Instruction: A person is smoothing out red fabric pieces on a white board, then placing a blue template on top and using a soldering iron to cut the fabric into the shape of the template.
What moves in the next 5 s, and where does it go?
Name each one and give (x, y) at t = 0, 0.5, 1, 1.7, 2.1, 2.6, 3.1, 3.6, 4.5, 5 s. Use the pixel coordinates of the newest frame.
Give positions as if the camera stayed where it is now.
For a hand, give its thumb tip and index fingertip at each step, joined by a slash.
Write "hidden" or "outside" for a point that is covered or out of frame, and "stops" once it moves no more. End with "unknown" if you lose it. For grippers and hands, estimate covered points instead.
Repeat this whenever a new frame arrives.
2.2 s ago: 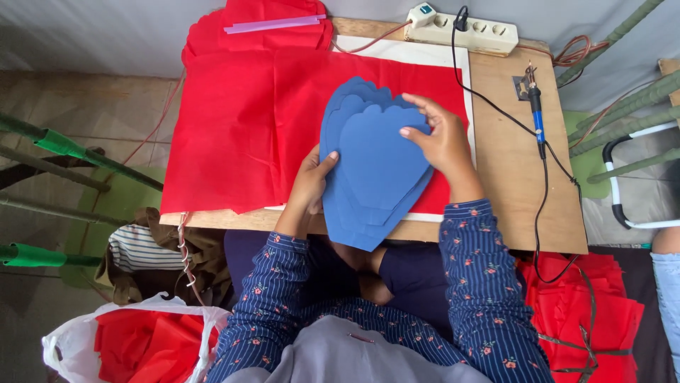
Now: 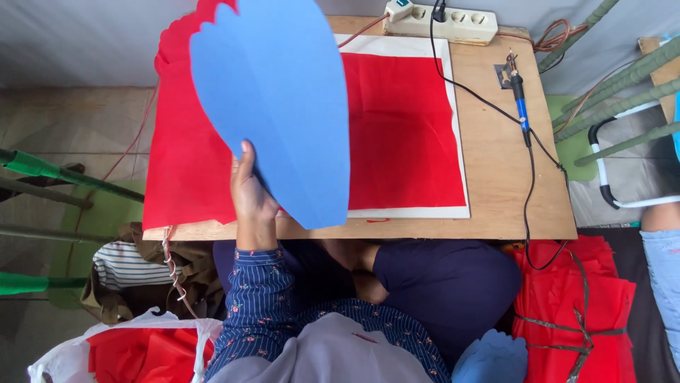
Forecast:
large blue petal template: (276, 106) (296, 116) (324, 115) (377, 126) (375, 123) (387, 123) (391, 123) (392, 123) (394, 131) (386, 125)
left hand: (242, 139)/(248, 135) (263, 146)/(268, 139) (295, 141)/(287, 130) (314, 134)/(304, 105) (314, 135)/(301, 110) (301, 132)/(291, 105) (297, 126)/(303, 98) (374, 135)/(376, 112) (383, 160)/(381, 122) (377, 153)/(375, 120)

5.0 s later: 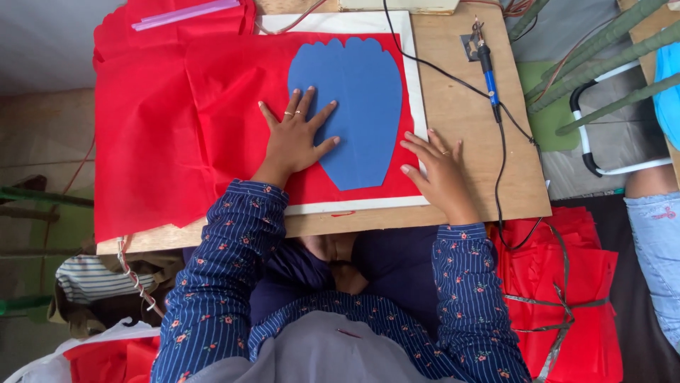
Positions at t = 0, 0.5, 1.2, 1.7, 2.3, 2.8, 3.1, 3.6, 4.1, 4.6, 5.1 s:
left hand: (339, 139)/(335, 103) (338, 151)/(335, 111) (341, 152)/(336, 112) (343, 155)/(335, 112) stops
right hand: (403, 167)/(399, 143) (412, 166)/(402, 152) (385, 184)/(385, 164) stops

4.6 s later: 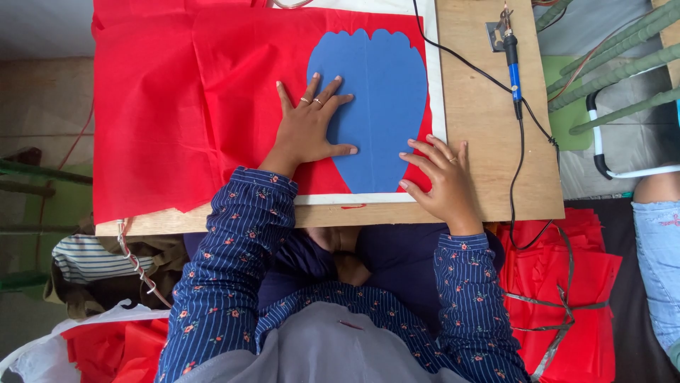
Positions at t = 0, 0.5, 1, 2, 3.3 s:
left hand: (358, 149)/(351, 99) (357, 150)/(351, 99) (358, 148)/(352, 99) (359, 137)/(349, 94) (401, 101)/(396, 80)
right hand: (399, 181)/(400, 157) (399, 181)/(400, 156) (399, 181)/(400, 157) (374, 168)/(373, 130) (485, 111)/(485, 101)

